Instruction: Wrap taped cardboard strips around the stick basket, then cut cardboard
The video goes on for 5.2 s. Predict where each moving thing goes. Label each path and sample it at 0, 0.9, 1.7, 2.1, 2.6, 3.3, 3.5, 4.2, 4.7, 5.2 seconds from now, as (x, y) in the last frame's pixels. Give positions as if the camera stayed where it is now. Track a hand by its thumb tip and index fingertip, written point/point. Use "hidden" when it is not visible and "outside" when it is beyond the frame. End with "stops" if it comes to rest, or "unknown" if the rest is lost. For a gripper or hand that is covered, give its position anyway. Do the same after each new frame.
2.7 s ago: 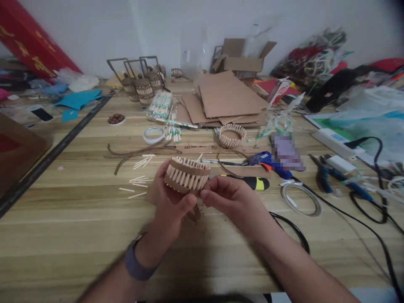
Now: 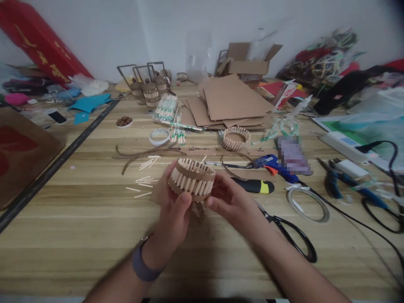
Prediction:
stick basket wrapped with cardboard strips: (193, 179) (203, 183) (206, 183) (204, 183) (200, 184) (204, 139) (205, 141) stops
round stick basket with cardboard base: (237, 138) (237, 138) (237, 138) (237, 138) (237, 138) (237, 138) (237, 138) (234, 137) (241, 166) (211, 216)
left hand: (186, 190)/(176, 163) (195, 198)/(184, 165) unknown
right hand: (201, 200)/(201, 178) (208, 212)/(199, 176) (207, 210)/(203, 174) (205, 209)/(214, 160) (206, 205)/(207, 197) (204, 147)/(204, 148) (205, 148)/(202, 146) (241, 143)/(239, 143) (252, 180)/(244, 180) (225, 232)/(218, 235)

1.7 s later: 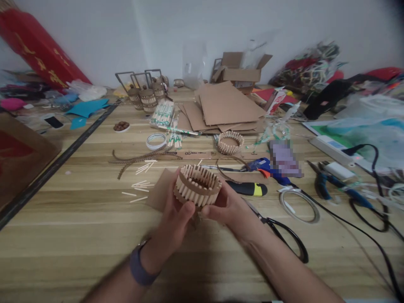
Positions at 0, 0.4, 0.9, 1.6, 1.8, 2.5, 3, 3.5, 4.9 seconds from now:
stick basket wrapped with cardboard strips: (198, 186) (197, 186) (193, 187) (199, 143) (200, 145) stops
round stick basket with cardboard base: (230, 142) (230, 142) (230, 142) (230, 142) (230, 142) (229, 141) (233, 169) (206, 219) (200, 189)
thin curved cardboard strip: hidden hidden hidden hidden hidden hidden hidden (124, 184) (148, 190)
right hand: (199, 211)/(197, 177) (198, 212)/(208, 164) (199, 208)/(201, 199) (200, 151)/(200, 151) (201, 152)/(198, 150) (235, 147)/(233, 147) (244, 182)/(237, 183) (220, 235)/(213, 238) (249, 185)/(244, 187)

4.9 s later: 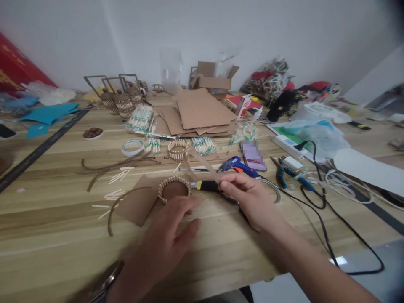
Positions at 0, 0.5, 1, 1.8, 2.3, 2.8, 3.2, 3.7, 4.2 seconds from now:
black scissors: (240, 225) (240, 225) (246, 212) (227, 255) (225, 252) (226, 253) (225, 253) (224, 254) (234, 235)
wide cardboard strip: (203, 176) (194, 191) (193, 193) (190, 193) (192, 193) (192, 193) (192, 194) (192, 194) (196, 197)
left hand: (196, 219)/(200, 202) (202, 216)/(207, 203) (201, 215)/(202, 200) (199, 218)/(200, 195) (200, 221)/(202, 196) (201, 223)/(204, 196) (201, 224)/(203, 196) (200, 222)/(200, 195) (203, 227)/(207, 202)
right hand: (217, 183)/(214, 184) (212, 217)/(208, 202) (255, 217)/(243, 203) (211, 275)/(206, 239) (214, 270)/(205, 245) (217, 272)/(203, 248) (212, 268)/(205, 254) (206, 264)/(207, 255) (209, 228)/(215, 213)

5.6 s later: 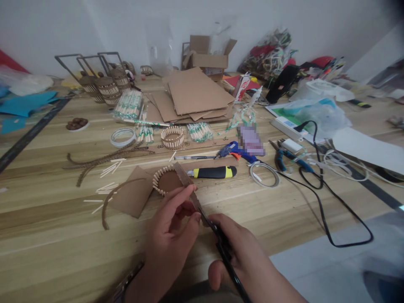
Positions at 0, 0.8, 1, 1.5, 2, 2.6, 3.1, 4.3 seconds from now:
wide cardboard strip: (190, 190) (190, 192) (190, 192) (191, 192) (193, 193) (192, 199) stops
left hand: (196, 211)/(194, 188) (195, 211)/(192, 188) (194, 211)/(191, 188) (196, 213)/(195, 190) (196, 213)/(186, 187) (201, 202)/(196, 216) (199, 205)/(195, 217) (195, 208)/(198, 221)
right hand: (194, 271)/(202, 229) (199, 263)/(202, 234) (197, 263)/(200, 236) (197, 265)/(201, 236) (195, 264)/(203, 238) (203, 271)/(208, 243) (201, 270)/(207, 241) (213, 265)/(204, 241)

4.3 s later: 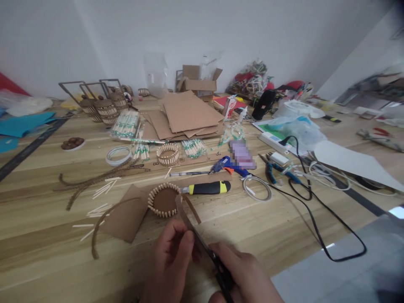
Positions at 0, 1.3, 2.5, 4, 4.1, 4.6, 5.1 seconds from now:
wide cardboard strip: (187, 219) (187, 222) (188, 222) (187, 220) (187, 220) (189, 227) (186, 220)
right hand: (212, 293)/(201, 265) (218, 301)/(205, 265) (212, 294)/(207, 272) (211, 289)/(206, 264) (211, 288)/(205, 265) (210, 290)/(207, 270) (213, 291)/(206, 267)

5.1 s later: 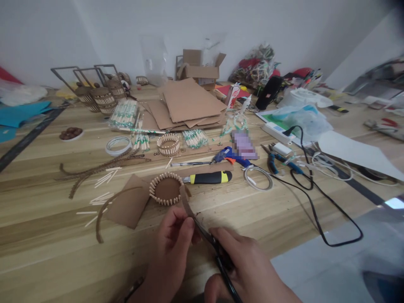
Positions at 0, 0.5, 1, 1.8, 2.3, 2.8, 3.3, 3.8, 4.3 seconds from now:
right hand: (214, 272)/(207, 251) (216, 269)/(207, 251) (215, 268)/(204, 247) (215, 272)/(204, 251) (216, 274)/(202, 242) (221, 271)/(204, 246) (218, 272)/(203, 249) (219, 274)/(205, 251) (223, 275)/(206, 251)

